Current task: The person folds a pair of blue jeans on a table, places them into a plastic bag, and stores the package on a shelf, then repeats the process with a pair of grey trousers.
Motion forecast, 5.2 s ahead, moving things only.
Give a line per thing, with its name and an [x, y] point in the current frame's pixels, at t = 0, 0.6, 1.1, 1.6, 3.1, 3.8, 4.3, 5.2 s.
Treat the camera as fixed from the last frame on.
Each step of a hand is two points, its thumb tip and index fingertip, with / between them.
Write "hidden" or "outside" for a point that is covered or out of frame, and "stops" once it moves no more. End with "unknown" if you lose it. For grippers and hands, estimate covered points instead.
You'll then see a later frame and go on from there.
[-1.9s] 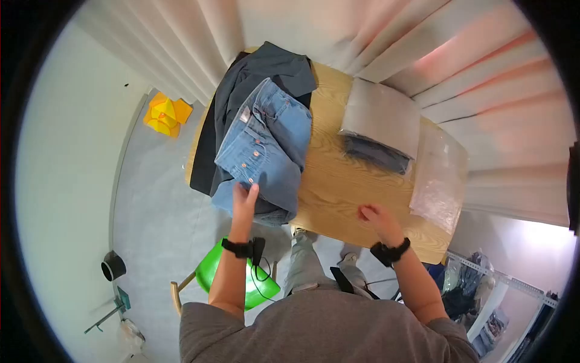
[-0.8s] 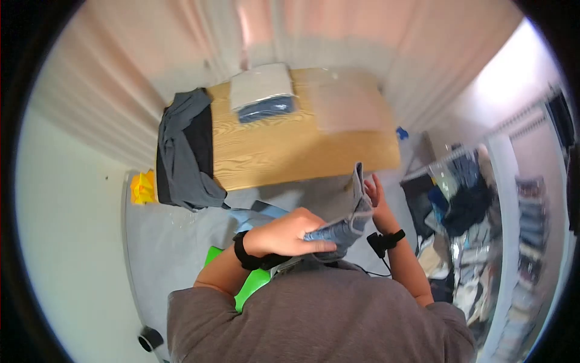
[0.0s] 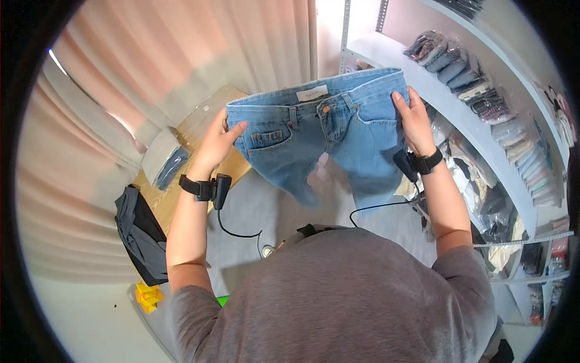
blue jeans: [322, 136] [306, 140] [307, 149] [305, 162] [273, 160] [238, 147] [212, 177] [204, 203]
left hand: [248, 122]/[246, 110] [241, 89]/[245, 91] [303, 95]/[287, 80] [289, 109]/[281, 89] [248, 134]/[242, 125] [198, 125]/[192, 105] [125, 166]/[117, 150] [123, 186]/[118, 172]
right hand: [394, 94]/[391, 88] [366, 87]/[356, 89] [304, 97]/[301, 103] [294, 118]/[296, 100] [294, 143]/[298, 135] [302, 181]/[307, 162] [298, 200]/[295, 192] [295, 215]/[293, 211]

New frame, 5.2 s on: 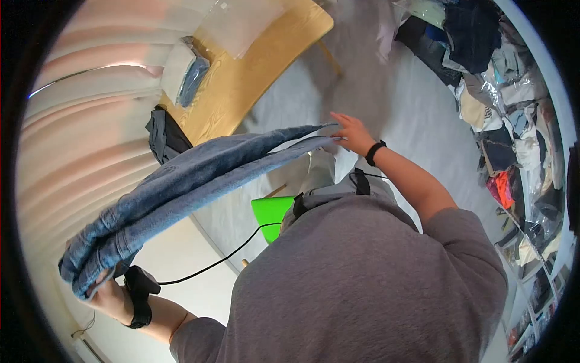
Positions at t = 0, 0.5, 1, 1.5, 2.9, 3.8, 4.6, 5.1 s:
blue jeans: [195, 180] [210, 181] [217, 165] [192, 112] [214, 96] [205, 110] [207, 106] [211, 97]
left hand: [96, 256]/[85, 245] [95, 255]/[96, 255] [124, 229]/[126, 228] [155, 177]/[158, 176] [219, 142]/[210, 137] [213, 146]/[208, 138] [201, 139]/[203, 143] [214, 133]/[207, 122]
right hand: [337, 141]/[335, 136] [338, 129]/[341, 126] [365, 97]/[368, 91] [259, 9]/outside [282, 4]/outside [222, 134]/[214, 130] [216, 109]/[223, 106] [226, 91]/[232, 89]

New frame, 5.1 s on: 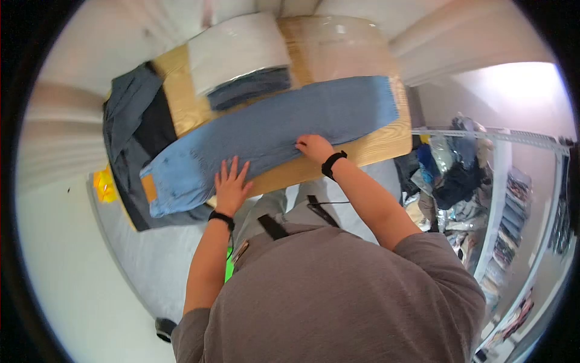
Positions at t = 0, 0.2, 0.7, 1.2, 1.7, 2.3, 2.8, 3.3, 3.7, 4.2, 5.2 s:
blue jeans: [270, 133] [283, 129] [283, 128] [256, 140] [242, 145] [244, 145] [245, 135] [237, 142] [244, 145] [242, 148] [246, 144]
right hand: [298, 144]/[301, 144] [371, 123]/[375, 122] [388, 105]/[384, 109] [313, 143]/[306, 117] [285, 160]/[269, 143] [314, 137]/[308, 121] [304, 109]/[300, 91] [332, 135]/[337, 131] [341, 135]/[342, 132] [280, 169]/[278, 145] [291, 159]/[282, 141]

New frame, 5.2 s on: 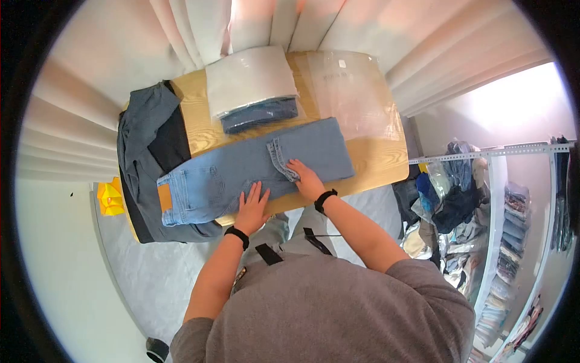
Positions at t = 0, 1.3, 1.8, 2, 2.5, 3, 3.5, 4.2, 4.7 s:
blue jeans: [256, 166] [291, 159] [283, 158] [278, 160] [275, 162] [275, 162] [265, 166] [260, 166] [232, 179]
right hand: [297, 183]/[289, 165] [398, 145]/[391, 145] [335, 169]/[328, 148] [323, 172]/[318, 152] [320, 176]/[311, 156] [331, 141]/[332, 122] [352, 162]/[356, 160] [322, 170]/[328, 164] [265, 199]/[253, 182]

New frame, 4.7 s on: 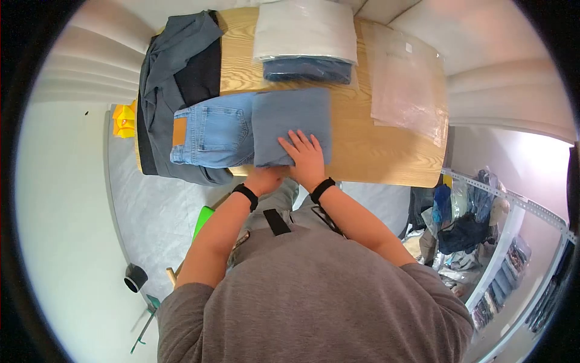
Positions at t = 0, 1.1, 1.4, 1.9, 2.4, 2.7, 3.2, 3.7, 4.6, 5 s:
blue jeans: [258, 130] [249, 128] [281, 119] [293, 125] [294, 125] [296, 122] [321, 132] [453, 194] [463, 190] [461, 193]
clear plastic bag: [408, 83] [408, 83] [408, 83] [408, 83] [408, 83] [408, 83] [408, 83] [411, 89] [407, 95] [399, 93]
left hand: [278, 180]/[282, 170] [186, 144]/[182, 144] [254, 149]/[238, 130] [300, 157]/[302, 141] [294, 161]/[300, 136] [295, 161]/[300, 135] [299, 170]/[310, 146] [396, 129]/[406, 115] [397, 162]/[402, 152] [389, 161]/[399, 147]
right hand: [289, 161]/[281, 139] [265, 156]/[259, 138] [267, 157]/[263, 137] [336, 148]/[331, 144] [327, 134]/[338, 129] [321, 129]/[320, 128] [341, 149]/[337, 131] [461, 218]/[461, 211] [472, 211]/[470, 204] [470, 216]/[467, 208]

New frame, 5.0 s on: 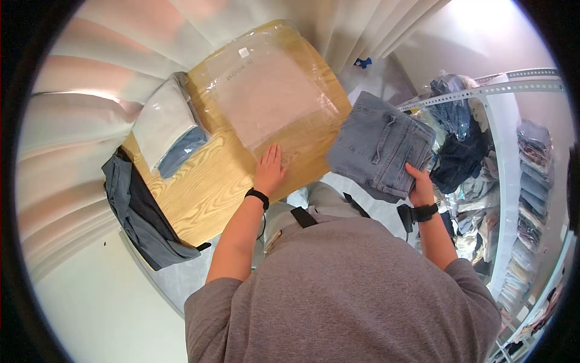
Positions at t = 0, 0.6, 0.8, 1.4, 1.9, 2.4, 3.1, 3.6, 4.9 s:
blue jeans: [381, 145] [346, 176] [320, 183] [309, 173] [301, 174] [291, 164] [288, 162] [276, 147] [241, 106]
clear plastic bag: [269, 93] [267, 91] [266, 93] [266, 94] [263, 91] [263, 98] [265, 106] [263, 105] [250, 99]
left hand: [286, 168]/[285, 150] [274, 160]/[276, 142] [272, 163]/[277, 145] [272, 158]/[284, 142] [291, 136]/[300, 121] [292, 153]/[305, 138] [254, 176]/[258, 179] [252, 177]/[253, 178] [293, 179]/[281, 163]
right hand: [407, 165]/[406, 154] [375, 191]/[371, 178] [351, 191]/[346, 181] [331, 164]/[325, 159] [313, 154]/[310, 146] [312, 137]/[310, 145] [314, 175]/[311, 177] [302, 161]/[295, 158] [264, 113]/[260, 114]

